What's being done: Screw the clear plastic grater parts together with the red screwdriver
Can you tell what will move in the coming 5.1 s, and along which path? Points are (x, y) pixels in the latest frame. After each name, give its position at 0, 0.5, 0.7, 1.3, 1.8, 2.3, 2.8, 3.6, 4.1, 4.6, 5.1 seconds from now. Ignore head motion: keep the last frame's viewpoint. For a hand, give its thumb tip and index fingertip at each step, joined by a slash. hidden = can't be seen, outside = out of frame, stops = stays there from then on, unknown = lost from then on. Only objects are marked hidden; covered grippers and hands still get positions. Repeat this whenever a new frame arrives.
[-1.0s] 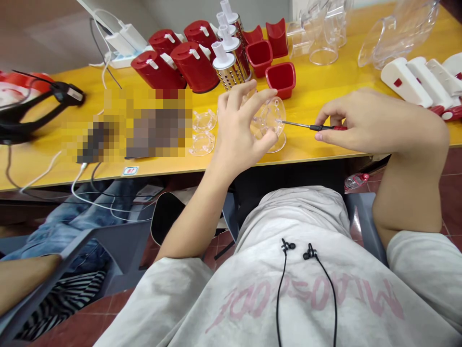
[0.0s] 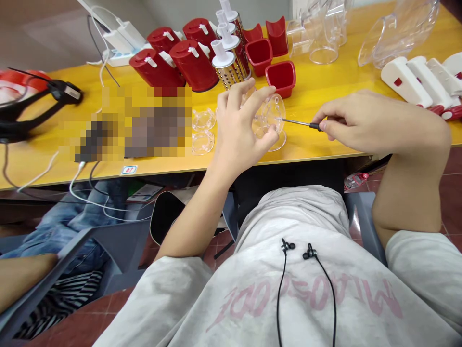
left hand: (276, 132)/(278, 92) (281, 131)/(273, 90) stops

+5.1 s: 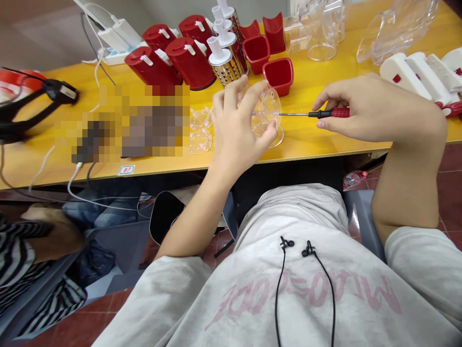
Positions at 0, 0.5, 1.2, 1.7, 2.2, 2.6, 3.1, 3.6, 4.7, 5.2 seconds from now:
red-handled screwdriver: (318, 114) (317, 116) (319, 115) (339, 110) (341, 110) (348, 105) (322, 115) (311, 123) (304, 123) (303, 123)
clear plastic grater housing: (265, 116) (265, 116) (265, 116) (262, 116) (262, 116) (262, 116) (267, 105) (262, 110) stops
left hand: (277, 127)/(267, 85) (279, 127)/(268, 84) (278, 123)/(266, 84) (289, 119)/(274, 96) (285, 88)/(274, 95) (281, 56)/(271, 54) (283, 94)/(270, 81) (272, 111)/(270, 80) (268, 117)/(266, 77) (265, 117)/(264, 78)
right hand: (317, 125)/(307, 118) (319, 127)/(307, 118) (327, 123)/(314, 117) (345, 118)/(338, 111) (347, 121)/(336, 113) (353, 115)/(344, 108) (326, 126)/(321, 121) (318, 131)/(308, 128) (309, 130)/(300, 131) (302, 128)/(315, 138)

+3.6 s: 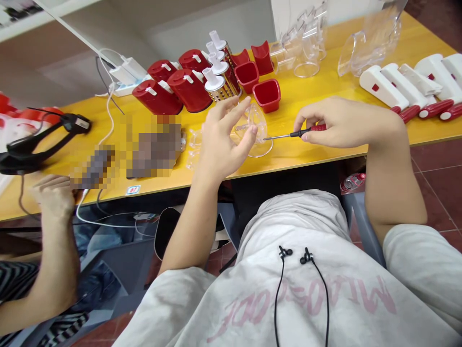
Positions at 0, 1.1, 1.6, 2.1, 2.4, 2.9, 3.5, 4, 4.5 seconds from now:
red-handled screwdriver: (297, 134) (292, 135) (290, 135) (295, 141) (297, 145) (294, 148) (299, 145) (289, 130) (286, 134)
left hand: (260, 127)/(257, 100) (258, 132)/(254, 97) (256, 132)/(253, 99) (255, 132)/(252, 100) (260, 136)/(258, 105) (267, 139)/(263, 108) (261, 138)/(261, 106) (256, 130)/(249, 99) (255, 130)/(248, 100)
right hand: (305, 141)/(296, 139) (296, 141)/(289, 142) (291, 139)/(304, 148) unknown

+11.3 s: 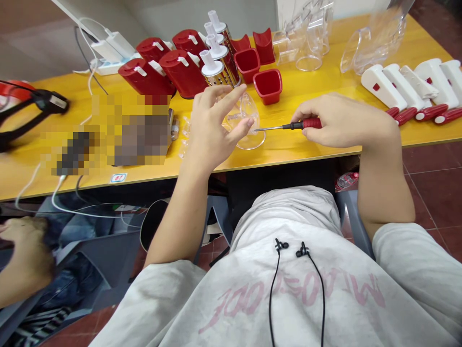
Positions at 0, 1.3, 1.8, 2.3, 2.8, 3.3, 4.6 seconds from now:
red-handled screwdriver: (289, 126) (290, 127) (289, 126) (290, 126) (293, 126) (317, 110) (317, 118)
left hand: (255, 123)/(251, 88) (256, 122)/(248, 86) (255, 120)/(250, 86) (253, 114)/(245, 87) (252, 115)/(246, 87) (264, 123)/(262, 102) (252, 97)/(250, 100)
right hand: (303, 137)/(294, 135) (303, 134)/(291, 130) (300, 136)/(289, 127) (307, 135)/(291, 129) (308, 136)/(295, 128) (327, 127)/(316, 113) (333, 128)/(317, 120)

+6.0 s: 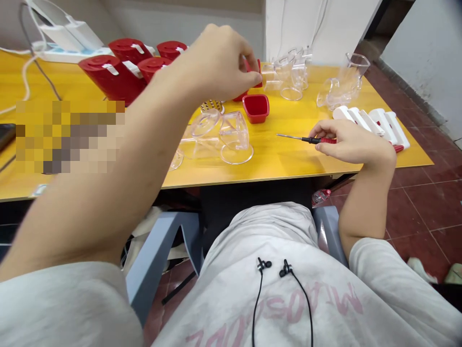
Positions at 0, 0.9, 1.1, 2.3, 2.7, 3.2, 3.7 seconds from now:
red-handled screwdriver: (308, 140) (284, 138) (280, 139) (274, 121) (256, 115) (275, 120) (274, 119)
clear plastic grater housing: (224, 137) (233, 140) (234, 140) (243, 137) (244, 134) (246, 140) (242, 139)
left hand: (249, 83)/(255, 83) (248, 147)/(241, 123) (245, 150)/(246, 120) (254, 142)/(251, 120) (256, 146)/(250, 115) (259, 154)/(255, 115) (257, 151)/(257, 114)
right hand: (317, 149)/(309, 143) (296, 148)/(286, 141) (293, 148)/(282, 141) (272, 122)/(268, 131) (250, 110)/(273, 126) (288, 115)/(277, 125) (270, 127)/(273, 131)

